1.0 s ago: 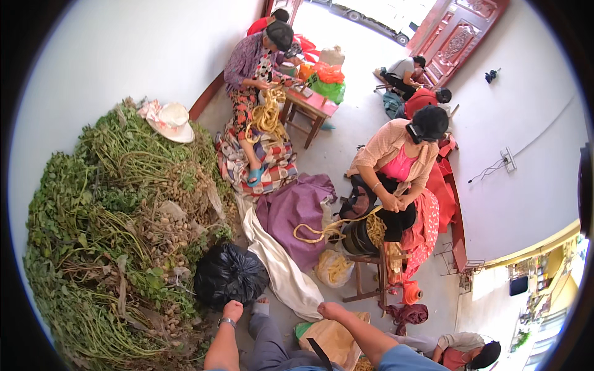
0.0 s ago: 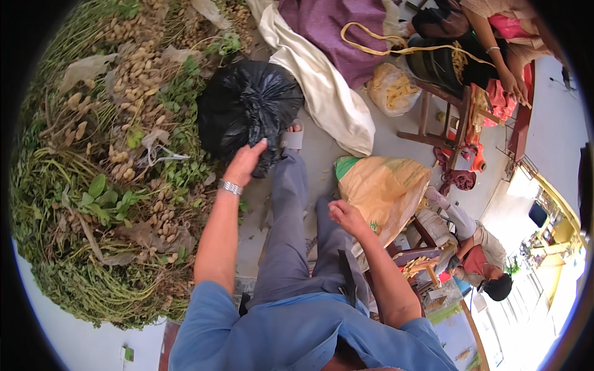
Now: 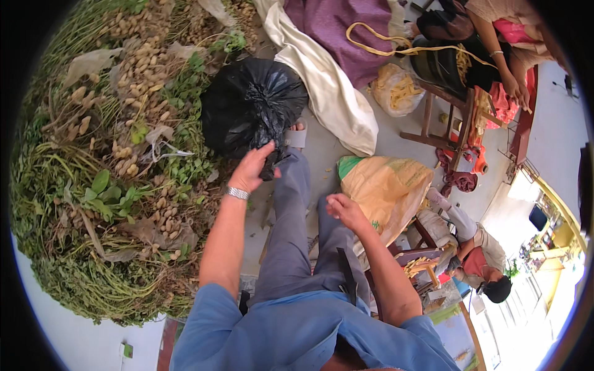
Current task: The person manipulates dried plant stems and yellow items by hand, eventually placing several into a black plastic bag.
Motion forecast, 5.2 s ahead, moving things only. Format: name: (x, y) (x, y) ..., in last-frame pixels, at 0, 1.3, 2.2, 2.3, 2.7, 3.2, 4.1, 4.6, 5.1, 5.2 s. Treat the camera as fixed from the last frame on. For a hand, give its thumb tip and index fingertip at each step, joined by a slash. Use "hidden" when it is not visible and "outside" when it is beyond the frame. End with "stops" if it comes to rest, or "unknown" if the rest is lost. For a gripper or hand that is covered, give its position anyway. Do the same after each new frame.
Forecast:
black plastic bag: (252, 108) (285, 133) (262, 119) (257, 118) (257, 131) (237, 113) (282, 106) (269, 124) stops
left hand: (265, 145)/(272, 152) (230, 224)/(230, 221) (209, 117)/(206, 115) (218, 133)/(213, 134) (249, 196)/(244, 196) (275, 198)/(272, 191) (239, 209)/(237, 202) (245, 209)/(240, 212) (243, 203)/(244, 202) (237, 214)/(240, 211)
right hand: (330, 198)/(327, 200) (327, 61)/(329, 67) (343, 124)/(337, 94) (335, 139)/(337, 116) (338, 177)/(342, 178) (392, 181)/(389, 178) unknown

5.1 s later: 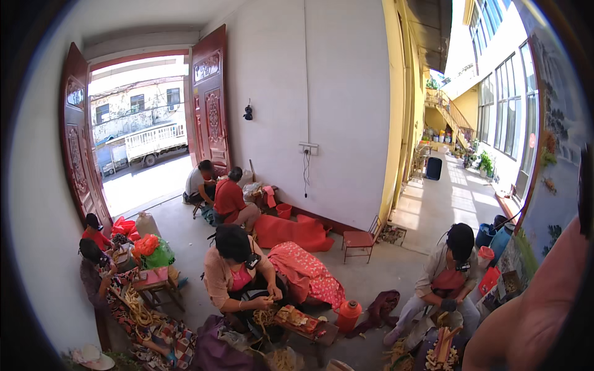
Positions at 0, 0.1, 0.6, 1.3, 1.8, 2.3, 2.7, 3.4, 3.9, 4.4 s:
right hand: (448, 299)/(470, 261) (447, 289)/(469, 251) (312, 299)/(326, 233) (432, 264)/(433, 246) (392, 299)/(397, 291) outside outside outside outside outside

